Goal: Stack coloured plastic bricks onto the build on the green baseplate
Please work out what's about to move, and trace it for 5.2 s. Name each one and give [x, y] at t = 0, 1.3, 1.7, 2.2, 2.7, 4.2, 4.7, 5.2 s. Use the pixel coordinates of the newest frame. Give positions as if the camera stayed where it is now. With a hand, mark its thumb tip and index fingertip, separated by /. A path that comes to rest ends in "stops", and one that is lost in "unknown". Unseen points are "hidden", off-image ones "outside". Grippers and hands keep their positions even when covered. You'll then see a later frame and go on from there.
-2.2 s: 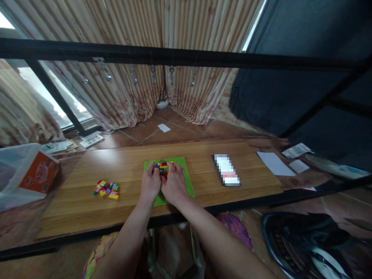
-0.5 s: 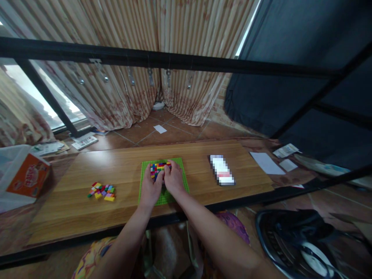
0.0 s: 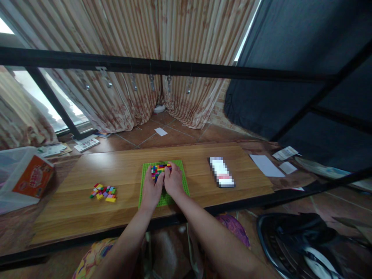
left hand: [162, 173]/[153, 165] [164, 179]/[157, 166] [161, 175]/[154, 167] [162, 176]/[157, 172] [161, 176]/[157, 180] unknown

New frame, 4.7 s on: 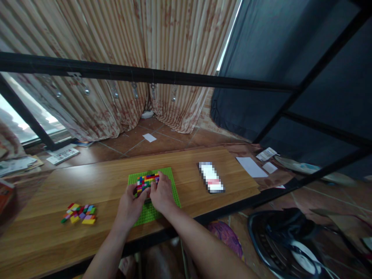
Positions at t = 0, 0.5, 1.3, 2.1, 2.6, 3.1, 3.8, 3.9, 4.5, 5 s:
long yellow brick: [88, 222] [88, 222] [88, 224] [114, 201] [135, 189] [135, 186] [133, 189] [132, 190] hidden hidden
small pink brick: [90, 217] [90, 217] hidden [113, 197] [137, 186] [138, 184] [136, 188] [135, 189] hidden hidden
left hand: [148, 188]/[143, 189] [148, 191]/[142, 191] [92, 228]/[81, 234] [120, 203]/[114, 200] [144, 194]/[137, 188] [139, 188]/[139, 188] [139, 188]/[141, 191] [139, 188]/[141, 191] [131, 199]/[134, 197] [137, 204]/[144, 199]
right hand: [154, 182]/[157, 174] [155, 182]/[157, 173] [156, 182]/[159, 174] [150, 178]/[149, 172] [136, 187]/[134, 185] [140, 190]/[139, 186] [137, 190]/[136, 193] [137, 191]/[136, 193] [143, 191]/[142, 192] [143, 193]/[142, 193]

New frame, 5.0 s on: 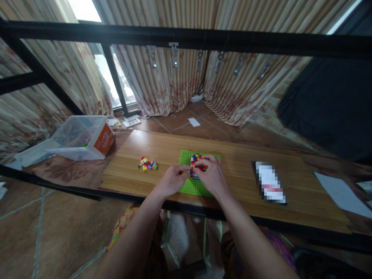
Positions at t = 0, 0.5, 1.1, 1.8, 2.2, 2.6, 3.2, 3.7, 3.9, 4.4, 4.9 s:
long yellow brick: hidden hidden hidden [187, 169] [190, 169] [192, 167] [193, 170] [185, 170] [185, 177] [187, 183] [188, 184]
small pink brick: hidden hidden hidden [186, 165] [188, 163] [190, 163] [191, 164] [195, 163] [193, 165] stops
left hand: [189, 174]/[195, 172] [189, 174]/[194, 171] [191, 175]/[196, 173] [190, 169]/[189, 167] [193, 165]/[190, 166] [193, 164]/[191, 165] [195, 167]/[192, 166] [187, 165]/[186, 167] [185, 171]/[188, 170] [188, 177]/[194, 174] [189, 177]/[194, 174]
right hand: [194, 167]/[193, 166] [197, 166]/[200, 158] [197, 166]/[199, 157] [201, 159]/[199, 156] [191, 163]/[189, 166] [193, 163]/[191, 166] [192, 164]/[190, 169] [195, 163]/[193, 166] [195, 165]/[193, 167] [192, 167]/[191, 167] [194, 166]/[194, 163]

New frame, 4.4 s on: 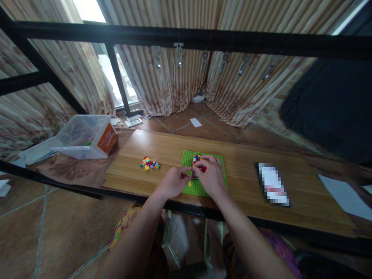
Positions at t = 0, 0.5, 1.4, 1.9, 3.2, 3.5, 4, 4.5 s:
long yellow brick: [189, 183] [191, 184] [192, 185] [193, 185] [190, 167] [191, 172] [192, 179] [189, 185]
left hand: [191, 177]/[196, 174] [191, 177]/[196, 174] [193, 177]/[197, 179] [193, 178]/[198, 177] [192, 164]/[190, 164] [196, 171]/[195, 162] [192, 177]/[195, 168] [188, 182]/[196, 174]
right hand: [195, 167]/[194, 167] [197, 166]/[197, 163] [196, 165]/[196, 163] [196, 165]/[194, 166] [199, 163]/[195, 164] [194, 167]/[192, 166] [203, 163]/[202, 163] [195, 170]/[191, 169]

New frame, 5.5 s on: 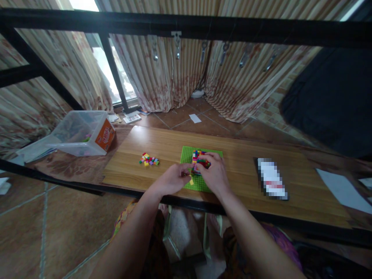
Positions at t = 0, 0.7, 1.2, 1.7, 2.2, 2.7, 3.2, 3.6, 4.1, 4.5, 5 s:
long yellow brick: [191, 181] [191, 182] [190, 183] [157, 173] [153, 171] stops
left hand: [190, 179]/[199, 173] [190, 180]/[198, 175] [189, 180]/[198, 174] [153, 172]/[160, 170] [143, 162]/[147, 158] [151, 161]/[156, 160] [160, 162]/[164, 162] [160, 165]/[166, 164] [163, 166]/[167, 167] [164, 160]/[165, 161] [194, 153]/[192, 156]
right hand: [198, 163]/[197, 160] [198, 164]/[197, 160] [197, 164]/[196, 158] [197, 164]/[197, 161] [206, 154]/[203, 156] [206, 155]/[203, 156] [204, 156]/[201, 156] [204, 156]/[200, 157] [203, 156]/[199, 157] [206, 154]/[201, 155] [196, 159]/[195, 155]

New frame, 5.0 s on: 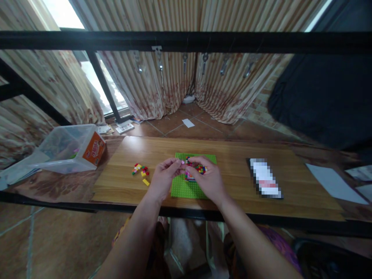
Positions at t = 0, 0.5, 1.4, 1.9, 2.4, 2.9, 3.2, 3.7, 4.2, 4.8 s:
small pink brick: [183, 163] [190, 161] [189, 166] [190, 168] [186, 171] stops
left hand: [184, 162]/[184, 164] [192, 162]/[192, 164] [191, 169]/[188, 173] [181, 172]/[181, 173] [179, 179]/[186, 176] [181, 183]/[189, 183] [182, 183]/[188, 180] stops
right hand: [188, 167]/[187, 163] [193, 163]/[189, 165] [189, 167]/[187, 171] [192, 167]/[188, 168] [186, 173]/[185, 175] [187, 172]/[186, 173] stops

